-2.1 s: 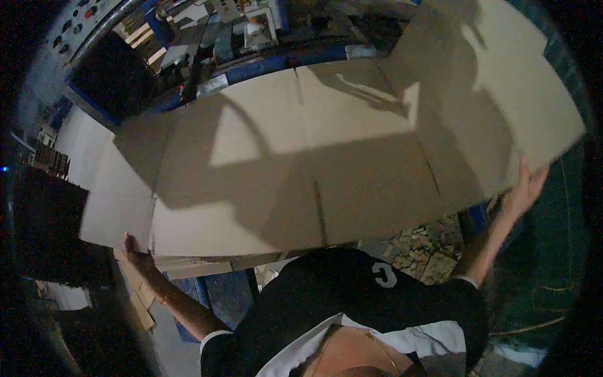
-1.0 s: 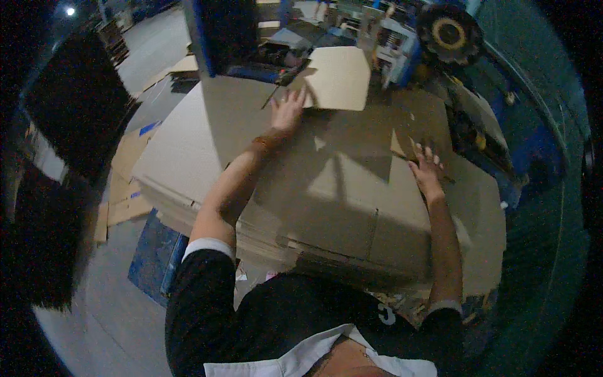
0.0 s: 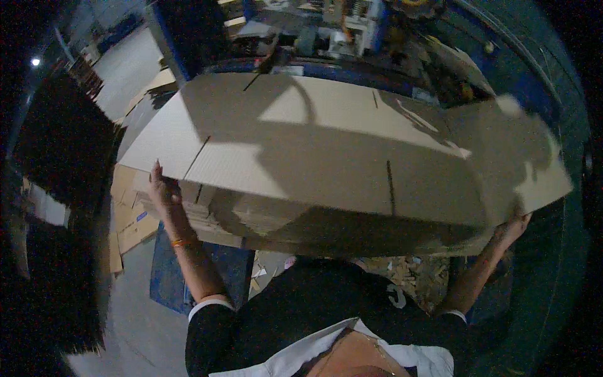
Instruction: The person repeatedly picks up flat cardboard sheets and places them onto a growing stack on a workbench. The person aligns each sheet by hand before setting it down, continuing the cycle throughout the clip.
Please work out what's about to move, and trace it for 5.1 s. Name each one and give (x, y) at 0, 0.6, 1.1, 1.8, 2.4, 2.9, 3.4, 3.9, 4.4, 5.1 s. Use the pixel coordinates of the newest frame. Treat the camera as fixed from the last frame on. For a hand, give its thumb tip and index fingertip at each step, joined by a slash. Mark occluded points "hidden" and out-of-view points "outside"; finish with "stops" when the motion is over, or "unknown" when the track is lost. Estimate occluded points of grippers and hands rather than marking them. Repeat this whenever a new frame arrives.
slotted brown cardboard sheet: (339, 146) (354, 161) (351, 93) hidden hidden hidden hidden hidden hidden hidden
slotted brown cardboard sheet: hidden (206, 138) (206, 138) (256, 166) (314, 155) (342, 137) (351, 74) hidden hidden hidden
slotted brown cardboard sheet: hidden hidden hidden hidden hidden (198, 123) (198, 123) (368, 148) (345, 134) (346, 144)
left hand: (156, 166)/(157, 165) (260, 208)/(279, 188) (292, 98)/(293, 76) (192, 176)/(162, 184) (203, 199)/(200, 182) (243, 181)/(258, 162) (261, 91)/(254, 66) (156, 164)/(143, 160) (121, 146)/(124, 140) (245, 192)/(264, 173)
right hand: (519, 207)/(521, 203) (423, 248)/(421, 228) (419, 141)/(422, 124) (454, 121)/(460, 113) (462, 254)/(474, 242) (405, 216)/(402, 193) (398, 127)/(412, 109) (458, 205)/(473, 207) (504, 197)/(512, 195) (390, 228)/(390, 203)

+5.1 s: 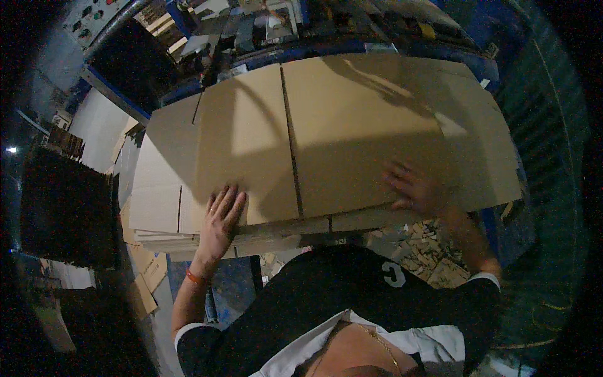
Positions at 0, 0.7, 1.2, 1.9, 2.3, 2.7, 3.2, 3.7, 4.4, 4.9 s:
slotted brown cardboard sheet: (316, 137) (325, 101) (310, 56) hidden hidden hidden hidden hidden hidden hidden
slotted brown cardboard sheet: (170, 165) (170, 165) (170, 165) (329, 133) (308, 154) (318, 125) (312, 54) hidden hidden hidden
slotted brown cardboard sheet: hidden hidden hidden hidden hidden (171, 161) (171, 161) (339, 139) (312, 117) (328, 150)
left hand: (235, 213)/(246, 190) (237, 181)/(248, 163) (223, 114)/(207, 93) (130, 212)/(126, 211) (186, 229)/(178, 214) (247, 199)/(258, 176) (230, 116)/(215, 89) (151, 218)/(142, 216) (116, 174)/(115, 167) (237, 232)/(228, 208)
right hand: (393, 205)/(385, 179) (390, 173)/(384, 137) (375, 96)/(384, 74) (499, 154)/(507, 154) (455, 212)/(465, 195) (404, 189)/(398, 169) (390, 104)/(400, 80) (468, 157)/(484, 150) (511, 129)/(518, 125) (428, 221)/(422, 209)

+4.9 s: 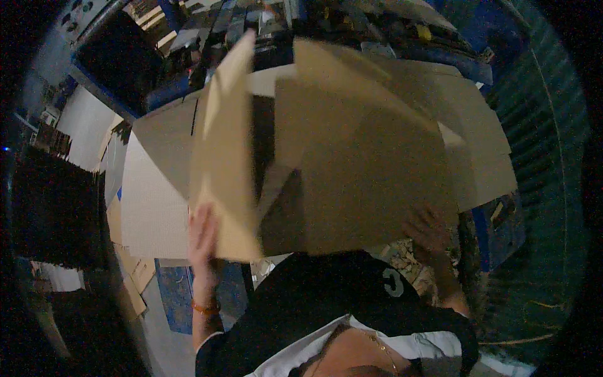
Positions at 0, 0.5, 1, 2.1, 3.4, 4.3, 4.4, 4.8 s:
slotted brown cardboard sheet: (316, 156) (308, 109) (303, 72) hidden hidden hidden hidden hidden
slotted brown cardboard sheet: (160, 184) (160, 184) (160, 184) (312, 167) (295, 25) hidden hidden hidden
slotted brown cardboard sheet: hidden hidden hidden hidden (336, 144) (309, 156) (314, 162) (321, 157)
left hand: (222, 239)/(212, 215) (236, 174)/(242, 148) (168, 153)/(145, 138) (156, 237)/(152, 227) (139, 221)/(123, 214) (128, 233)/(116, 223) (130, 230)/(130, 214) (238, 236)/(251, 214)
right hand: (418, 226)/(412, 215) (394, 157)/(387, 131) (431, 130)/(444, 110) (462, 221)/(478, 206) (461, 170)/(476, 168) (518, 155)/(522, 147) (509, 186)/(521, 181) (398, 231)/(390, 217)

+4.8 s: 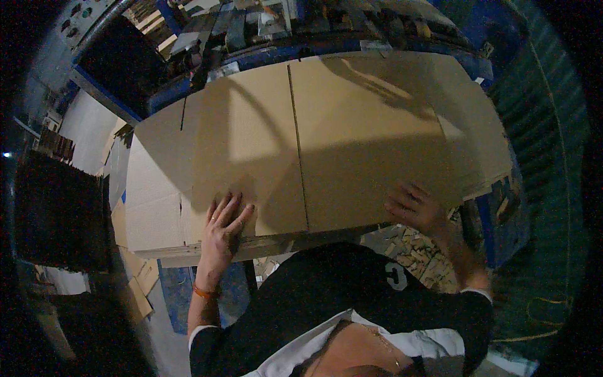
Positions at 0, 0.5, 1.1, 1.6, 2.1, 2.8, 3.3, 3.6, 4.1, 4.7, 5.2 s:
slotted brown cardboard sheet: (316, 146) (305, 83) (294, 27) hidden hidden hidden hidden hidden hidden hidden hidden
slotted brown cardboard sheet: (160, 174) (160, 174) (335, 139) (305, 131) (316, 155) (301, 67) (295, 25) hidden hidden hidden hidden
slotted brown cardboard sheet: hidden hidden hidden hidden (167, 177) (167, 177) (336, 141) (323, 141) (313, 150) (311, 144) (312, 126)
left hand: (239, 226)/(251, 205) (230, 136)/(232, 109) (146, 212)/(151, 207) (118, 230)/(111, 223) (227, 235)/(228, 213) (229, 110)/(225, 83) (157, 222)/(138, 218) (146, 223)/(135, 224) (122, 210)/(116, 206) (239, 217)/(251, 195) (223, 172)/(199, 143)
right hand: (396, 221)/(387, 206) (366, 133)/(360, 106) (459, 160)/(475, 153) (487, 147)/(492, 144) (411, 219)/(404, 210) (367, 101)/(372, 82) (451, 169)/(466, 163) (456, 155)/(471, 148) (514, 159)/(521, 149) (405, 202)/(395, 185) (432, 99)/(433, 105)

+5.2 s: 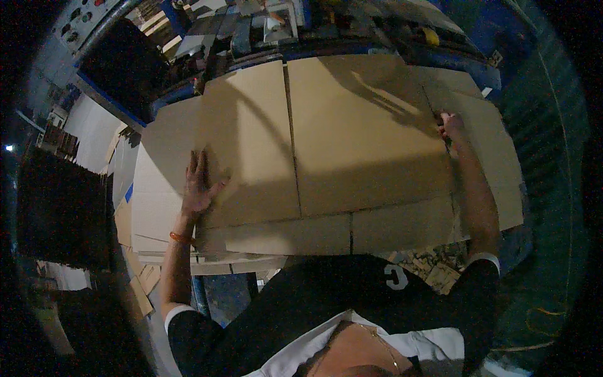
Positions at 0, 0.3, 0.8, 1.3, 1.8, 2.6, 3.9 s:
slotted brown cardboard sheet: (316, 137) (320, 137) (316, 131) (311, 95) (298, 30) hidden hidden
slotted brown cardboard sheet: (316, 234) (316, 234) (316, 234) (316, 234) (341, 151) (299, 175) (317, 52)
left hand: (225, 181)/(201, 151) (228, 180)/(203, 153) (253, 214)/(231, 173) (235, 152)/(221, 123) (154, 220)/(133, 225) (152, 227)/(142, 215) (200, 160)/(179, 138)
right hand: (439, 109)/(440, 116) (433, 114)/(435, 124) (413, 197)/(418, 156) (397, 146)/(394, 117) (482, 204)/(495, 200) (426, 227)/(427, 214) (435, 139)/(452, 121)

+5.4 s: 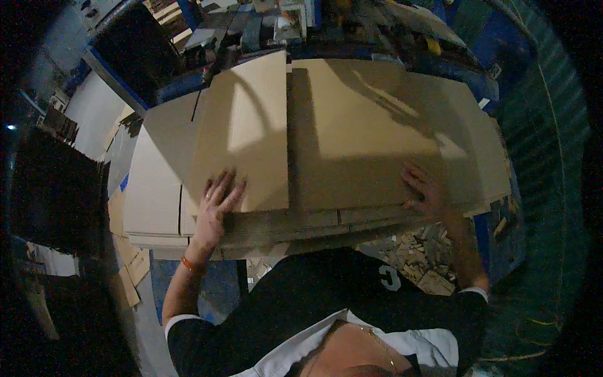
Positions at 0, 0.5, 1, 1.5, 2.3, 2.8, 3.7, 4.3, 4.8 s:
slotted brown cardboard sheet: (316, 137) (311, 70) (262, 25) hidden hidden hidden hidden hidden hidden
slotted brown cardboard sheet: (160, 170) (160, 170) (298, 151) (295, 142) (318, 164) (323, 149) (319, 79) (319, 79) hidden
slotted brown cardboard sheet: hidden hidden hidden hidden hidden (170, 165) (170, 165) (325, 134) (324, 154)
left hand: (232, 202)/(244, 179) (245, 100)/(236, 76) (161, 207)/(141, 214) (97, 164)/(75, 165) (147, 224)/(139, 214) (245, 219)/(257, 197) (168, 194)/(146, 188) (135, 212)/(132, 204) (205, 230)/(199, 210)
right hand: (404, 205)/(403, 175) (383, 108)/(393, 89) (460, 182)/(472, 173) (481, 176)/(493, 175) (491, 209)/(505, 204) (406, 220)/(397, 207) (444, 173)/(463, 165) (492, 163)/(495, 160) (423, 228)/(415, 219)

